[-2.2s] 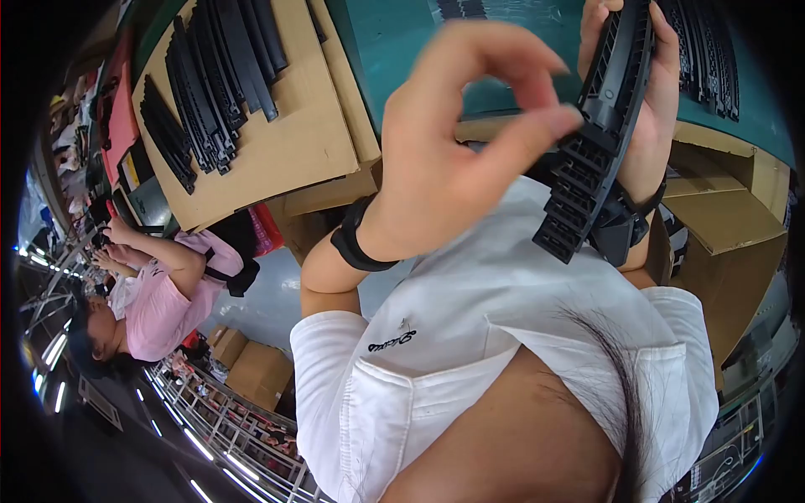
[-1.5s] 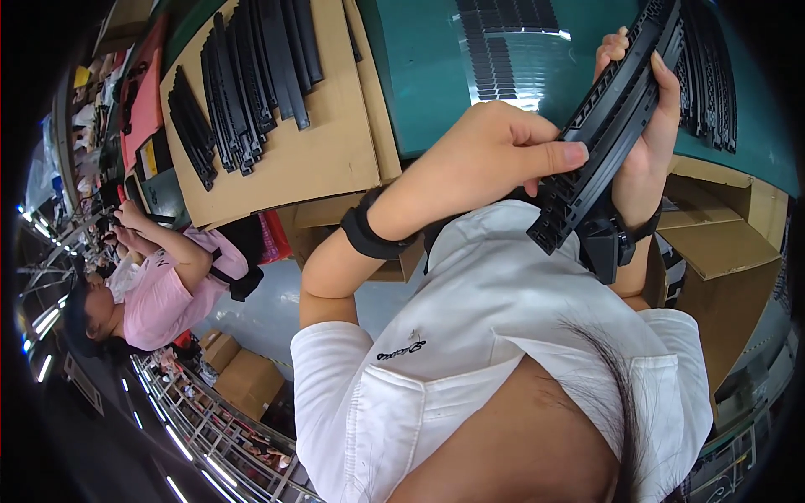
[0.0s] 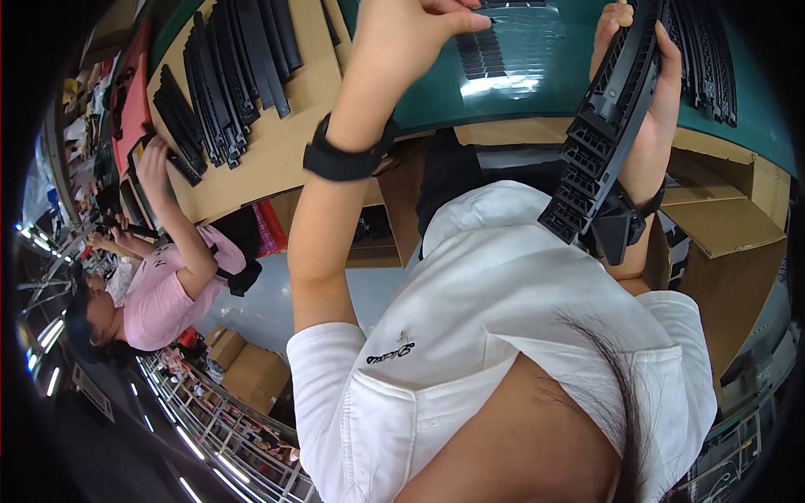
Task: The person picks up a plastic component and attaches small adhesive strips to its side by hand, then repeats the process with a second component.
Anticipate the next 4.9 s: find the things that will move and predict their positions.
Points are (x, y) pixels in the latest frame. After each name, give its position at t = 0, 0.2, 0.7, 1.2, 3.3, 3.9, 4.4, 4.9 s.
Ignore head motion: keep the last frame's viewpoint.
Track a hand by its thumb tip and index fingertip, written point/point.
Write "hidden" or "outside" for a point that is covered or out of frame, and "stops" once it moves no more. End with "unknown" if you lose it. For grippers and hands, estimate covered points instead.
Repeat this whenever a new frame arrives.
bundle of long black plastic components: (613, 116) (616, 120) (626, 128) (624, 127) (626, 127) (631, 97) (622, 82) (632, 85)
small black adhesive strip: (484, 13) (527, 58) hidden hidden hidden hidden hidden hidden
left hand: (478, 21)/(470, 18) (499, 47)/(495, 36) (578, 118)/(564, 107) (588, 117)/(572, 116) (594, 133)/(614, 131) (597, 111)/(609, 80) (486, 17)/(480, 15) (493, 20)/(487, 23)
right hand: (664, 30)/(636, 15) (667, 27)/(640, 13) (647, 50)/(649, 12) (644, 48)/(650, 9) (691, 31)/outside (702, 64)/(664, 21) (673, 37)/(641, 5) (688, 45)/(654, 9)

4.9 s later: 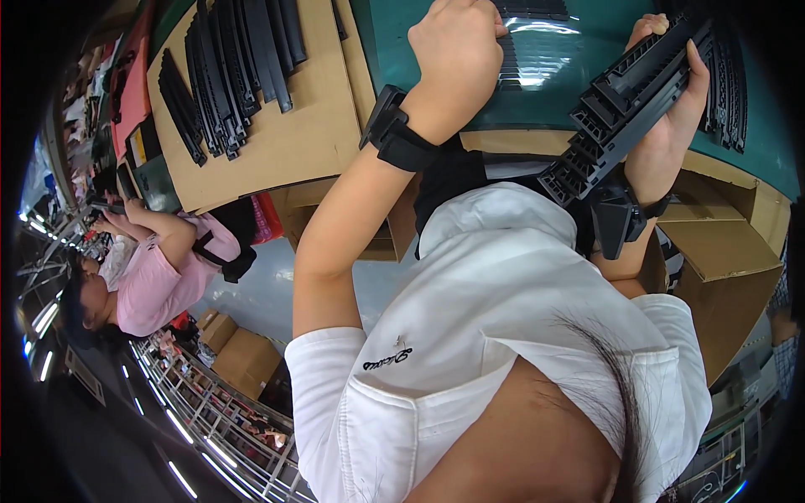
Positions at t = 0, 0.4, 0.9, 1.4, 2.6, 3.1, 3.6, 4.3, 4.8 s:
bundle of long black plastic components: (631, 101) (637, 108) (649, 132) (654, 136) (650, 141) (650, 145) (644, 150) (630, 139) (647, 117)
left hand: (496, 25)/(489, 28) (497, 32)/(492, 34) (572, 98)/(562, 83) (582, 108)/(569, 94) (580, 111)/(571, 99) (588, 113)/(583, 104) (610, 169)/(604, 153) (601, 159)/(591, 180) (511, 23)/(495, 18)
right hand: (694, 67)/(663, 26) (700, 111)/(707, 59) (707, 117)/(708, 60) (678, 83)/(686, 46) (687, 72)/(659, 28) (716, 79)/(690, 52) (721, 88)/(688, 43) (708, 60)/(678, 21) (719, 81)/(697, 40)

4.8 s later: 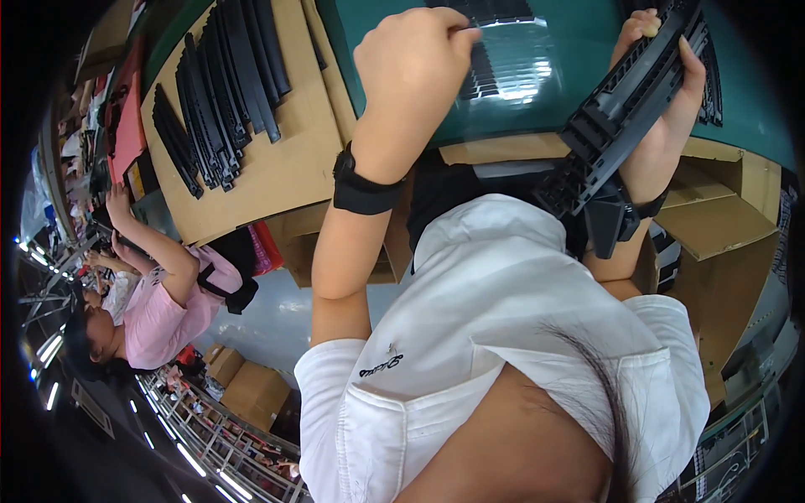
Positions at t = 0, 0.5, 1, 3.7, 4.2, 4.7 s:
bundle of long black plastic components: (624, 107) (622, 98) (627, 108) hidden (649, 176) (630, 150)
left hand: (482, 35)/(466, 32) (472, 50)/(463, 38) (477, 36)/(468, 37) (632, 236)/(630, 222) (637, 233)/(617, 186) (612, 224)/(602, 138)

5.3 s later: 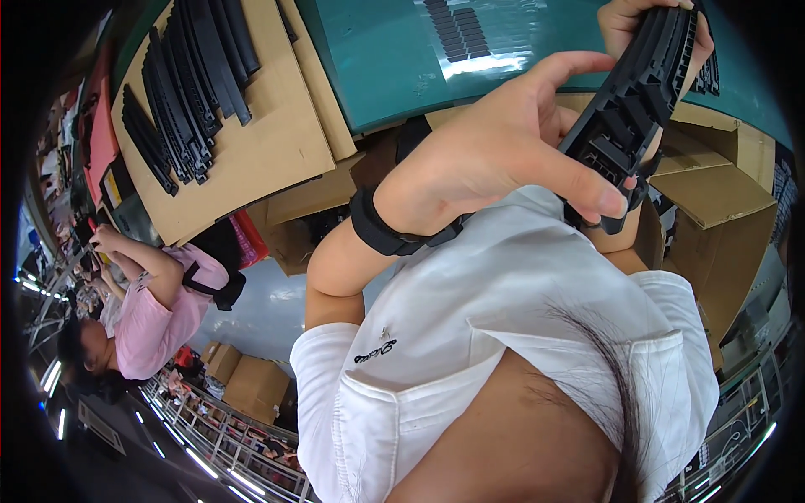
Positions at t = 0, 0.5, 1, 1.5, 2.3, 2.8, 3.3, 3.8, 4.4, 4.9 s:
bundle of long black plastic components: (638, 101) (638, 107) (633, 87) (642, 94) (664, 101) (668, 101) (670, 101) (665, 116) (653, 121) (652, 105)
left hand: (623, 209)/(608, 82) (629, 186)/(621, 101) (454, 15)/(445, 12) (445, 10)/(439, 8) (617, 137)/(616, 112) (621, 153)/(626, 129) (629, 183)/(642, 168) (619, 134)/(596, 64) (628, 218)/(614, 130) (547, 69)/(525, 12)

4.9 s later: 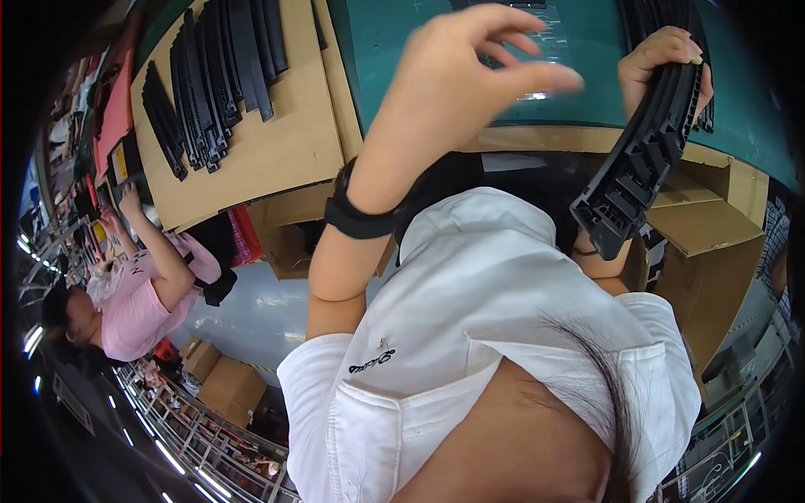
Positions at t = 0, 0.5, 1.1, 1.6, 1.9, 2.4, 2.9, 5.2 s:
bundle of long black plastic components: (650, 141) (633, 128) (644, 135) (659, 109) (658, 108) (653, 118) (657, 138) (644, 108)
left hand: (560, 102)/(546, 48) (487, 32)/(481, 32) (506, 42)/(495, 35) (571, 129)/(578, 106) (568, 141)/(587, 118) (560, 180)/(600, 169) (583, 227)/(597, 206) (492, 44)/(489, 47)
right hand: (719, 82)/(697, 47) (698, 65)/(672, 26) (703, 61)/(691, 40) (695, 55)/(683, 35) (692, 63)/(680, 40) (699, 81)/(688, 57) (704, 99)/(693, 74) (708, 82)/(697, 57)

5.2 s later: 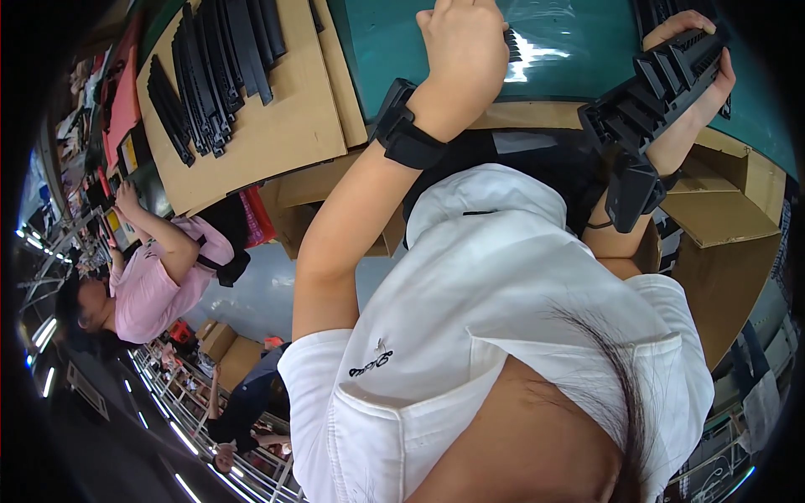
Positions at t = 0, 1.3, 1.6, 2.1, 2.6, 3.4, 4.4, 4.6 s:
bundle of long black plastic components: (657, 88) (671, 92) (656, 99) (656, 108) (633, 75) outside (194, 61) (192, 76)
left hand: (493, 20)/(490, 23) (565, 82)/(556, 51) (567, 96)/(563, 59) (575, 99)/(574, 64) (578, 140)/(563, 180) (418, 61)/(417, 51) (193, 62)/(171, 78) (191, 43)/(168, 43)
right hand: (724, 65)/(711, 38) (708, 96)/(697, 70) (706, 93)/(693, 65) (702, 91)/(689, 62) (700, 34)/(678, 2) outside (669, 22)/(695, 26) (665, 26)/(697, 26)

